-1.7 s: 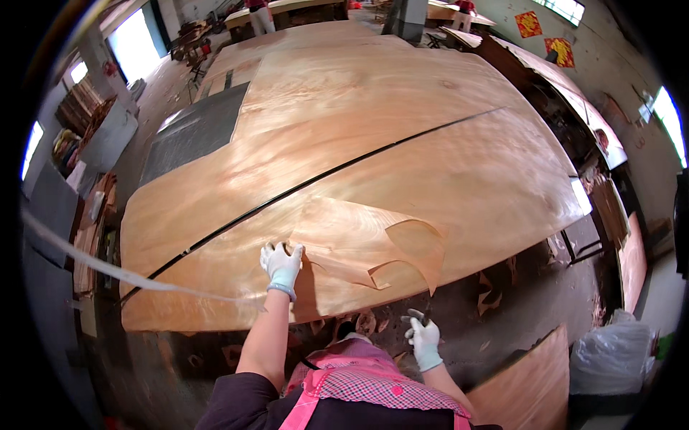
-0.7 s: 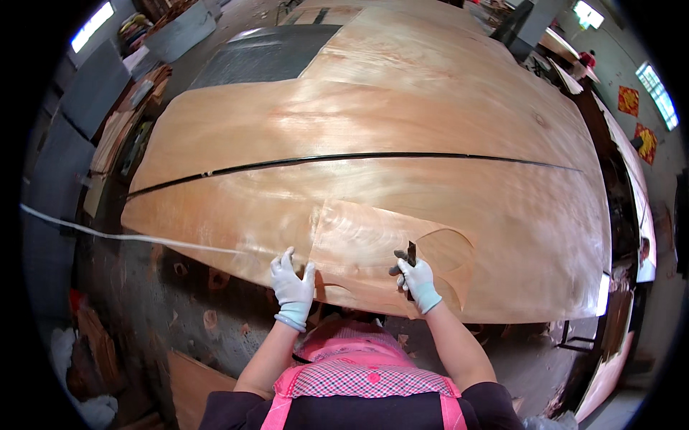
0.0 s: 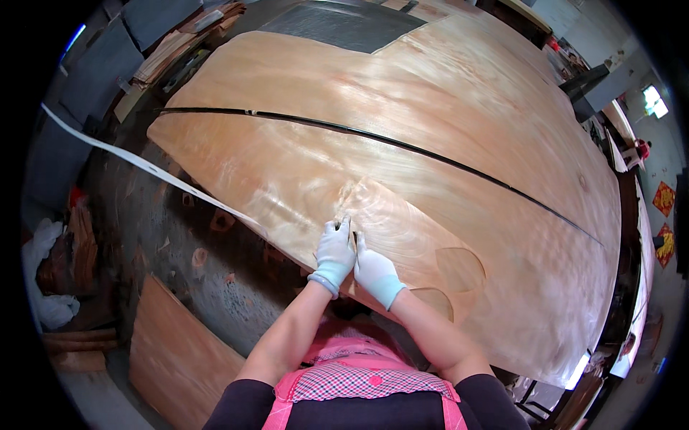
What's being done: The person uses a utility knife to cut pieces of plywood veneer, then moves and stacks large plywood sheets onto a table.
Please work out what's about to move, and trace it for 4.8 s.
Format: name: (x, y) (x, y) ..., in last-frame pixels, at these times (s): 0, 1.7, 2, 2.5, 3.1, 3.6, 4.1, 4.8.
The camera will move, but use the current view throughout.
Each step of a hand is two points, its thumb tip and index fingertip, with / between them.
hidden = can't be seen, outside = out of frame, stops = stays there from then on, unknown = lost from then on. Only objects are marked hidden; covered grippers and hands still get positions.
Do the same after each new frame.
utility knife: (355, 239) (417, 250) (438, 285) (409, 262) (410, 255) (402, 227) (330, 137) (365, 298)
veneer scrap with cut-out holes: (404, 247) (404, 247) (404, 247) (402, 247) (262, 266) (263, 287) hidden hidden
strip of white perforated tape: hidden hidden hidden hidden hidden hidden (225, 245) (315, 301)
left hand: (348, 239)/(347, 217) (361, 248)/(374, 224) (358, 249)/(374, 223) (368, 211)/(371, 186) (200, 298)/(188, 280) (223, 283)/(200, 271) (229, 279)/(224, 269) (316, 245)/(332, 242)
right hand: (358, 260)/(363, 233) (429, 270)/(420, 240) (438, 303)/(448, 274) (405, 260)/(399, 250) (401, 257)/(396, 251) (401, 236)/(393, 227) (230, 146)/(251, 154) (352, 307)/(343, 288)

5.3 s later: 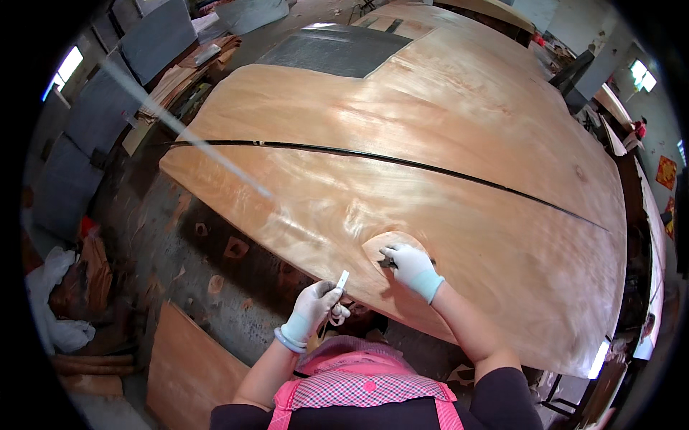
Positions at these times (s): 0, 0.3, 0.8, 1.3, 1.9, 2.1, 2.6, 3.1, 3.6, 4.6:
utility knife: (396, 262) (399, 257) (400, 259) (399, 261) (396, 263) (396, 271) (427, 296) (439, 268) (458, 300) (437, 273)
strip of white perforated tape: (340, 284) (340, 272) (366, 247) (361, 259) (326, 268) (345, 249) (423, 289) (435, 280) (433, 279) hidden
left hand: (341, 291)/(346, 294) (337, 284)/(343, 286) (363, 251)/(366, 255) (354, 279)/(354, 286) (306, 270)/(304, 276) (322, 254)/(325, 257) (392, 304)/(395, 308) (414, 294)/(417, 298) (416, 291)/(416, 298) (372, 241)/(365, 245)
right hand: (392, 264)/(386, 249) (385, 264)/(377, 253) (386, 266)/(378, 255) (380, 274)/(363, 257) (374, 275)/(360, 254) (377, 283)/(363, 265) (411, 292)/(408, 294) (433, 272)/(440, 267) (442, 303)/(427, 276) (418, 271)/(405, 247)

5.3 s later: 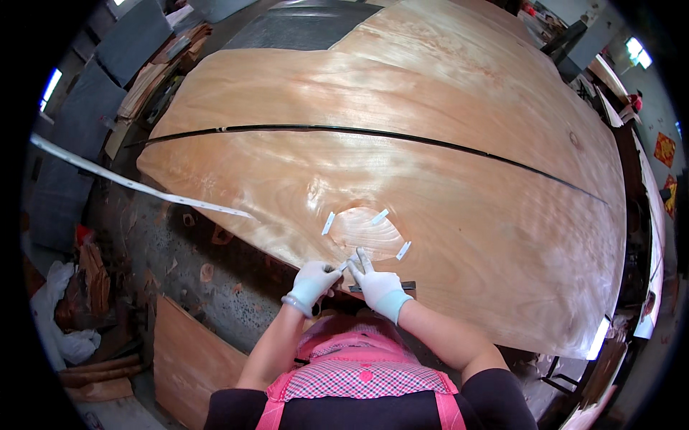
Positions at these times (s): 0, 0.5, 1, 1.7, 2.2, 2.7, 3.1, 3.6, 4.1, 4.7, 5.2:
utility knife: (383, 287) (366, 283) (467, 318) (545, 341) (550, 333) (498, 325) (349, 317) (204, 260) (137, 204) (147, 151) (148, 132)
strip of white perforated tape: (340, 269) (338, 239) (493, 329) (579, 329) (578, 329) (576, 330) hidden hidden hidden hidden hidden
long black fishing rod: (361, 131) (361, 131) (361, 131) (361, 131) (361, 131) (361, 131) (361, 131) (361, 131) (361, 131) (176, 134) (174, 108)
left hand: (345, 271)/(341, 282) (323, 231)/(335, 247) (455, 313)/(451, 318) (554, 322)/(550, 326) (549, 329)/(539, 328) (437, 323)/(427, 334) (306, 338)/(308, 340) (206, 329)/(210, 329) (163, 313)/(168, 316) (118, 206)/(120, 206) (137, 137)/(141, 130)
right hand: (370, 283)/(355, 258) (368, 283)/(356, 260) (462, 315)/(463, 312) (545, 347)/(555, 331) (548, 346)/(553, 325) (499, 327)/(500, 309) (347, 321)/(326, 305) (202, 264)/(194, 262) (134, 210)/(132, 208) (142, 156)/(150, 146) (144, 133)/(148, 131)

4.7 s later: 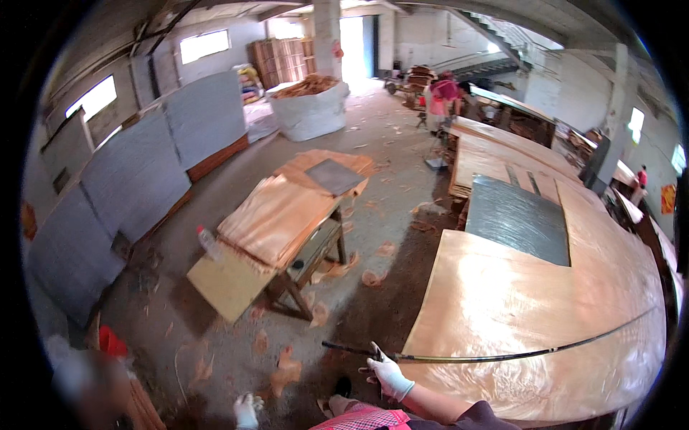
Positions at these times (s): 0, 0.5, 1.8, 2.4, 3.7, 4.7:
utility knife: (376, 354) (378, 325) (446, 409) hidden hidden hidden
long black fishing rod: (517, 356) (513, 324) (540, 328) hidden outside hidden
large veneer sheet: (538, 344) (538, 344) (553, 373) (529, 382) outside hidden
left hand: (249, 395)/(250, 394) (335, 320)/(336, 306) (392, 321)/(384, 327) (395, 330)/(388, 335) outside outside
right hand: (367, 360)/(372, 344) (371, 324)/(367, 319) (469, 407)/(467, 406) (379, 401)/(377, 394) unknown

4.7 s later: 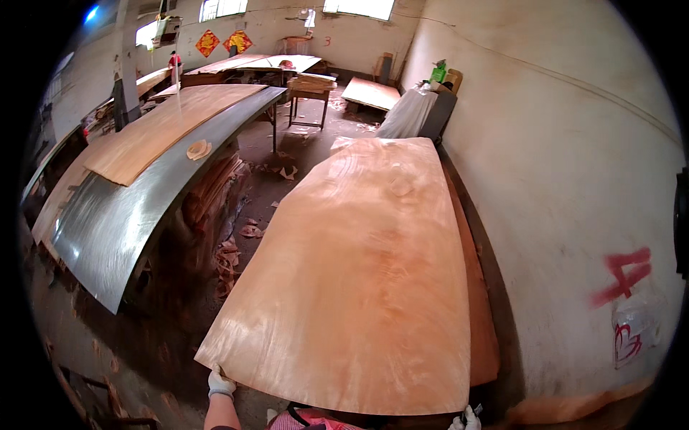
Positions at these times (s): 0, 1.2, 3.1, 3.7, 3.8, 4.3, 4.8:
long black fishing rod: hidden hidden (462, 402) (457, 410) (457, 409) (481, 369) (498, 333)
large veneer sheet: (361, 258) (386, 278) (369, 318) (374, 323) (377, 323) (379, 305) (411, 287)
left hand: (213, 363)/(218, 358) (293, 379)/(293, 377) (311, 393)/(310, 395) (304, 398)/(305, 404) (312, 392)/(305, 399) (362, 395)/(355, 382) (348, 396)/(331, 389)
right hand: (471, 404)/(464, 424) (464, 380)/(461, 388) (463, 377)/(462, 384) (460, 387)/(457, 393) (462, 387)/(458, 392) (464, 412)/(464, 417) (503, 401)/(503, 408)

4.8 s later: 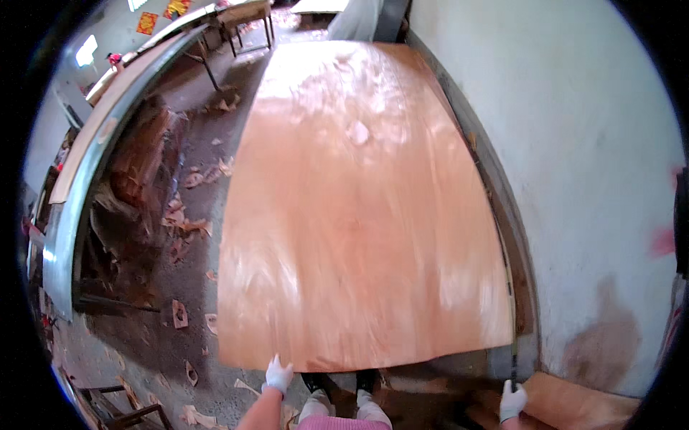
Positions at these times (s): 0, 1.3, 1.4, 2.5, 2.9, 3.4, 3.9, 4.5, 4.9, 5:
utility knife: hidden hidden hidden (111, 148) (118, 140) (118, 133) (73, 187) (72, 187) (55, 172) (53, 167)
long black fishing rod: (506, 269) (87, 193) (73, 203) (60, 175) (66, 179) (66, 182) (55, 214) (54, 226) stops
large veneer sheet: (361, 204) (363, 114) stops
large veneer sheet with dark knot: (97, 113) (97, 113) (97, 113) (97, 113) (97, 113) (97, 113) (97, 113) (87, 143) (82, 134) (79, 135)
left hand: (290, 367)/(273, 356) (129, 376)/(132, 374) (111, 360)/(116, 358) (68, 282)/(72, 286) (72, 268)/(75, 273) (71, 262)/(74, 266) (68, 273)/(70, 277) (71, 276)/(73, 278) (69, 276)/(71, 278) (72, 282)/(75, 285)
right hand: (507, 379)/(507, 386) (113, 264)/(118, 277) (98, 264)/(103, 278) (110, 153)/(110, 151) (116, 142)/(120, 137) (115, 141)/(117, 139) (71, 192)/(74, 188) (69, 195)/(73, 196) (52, 175)/(53, 175) (51, 171)/(52, 172)

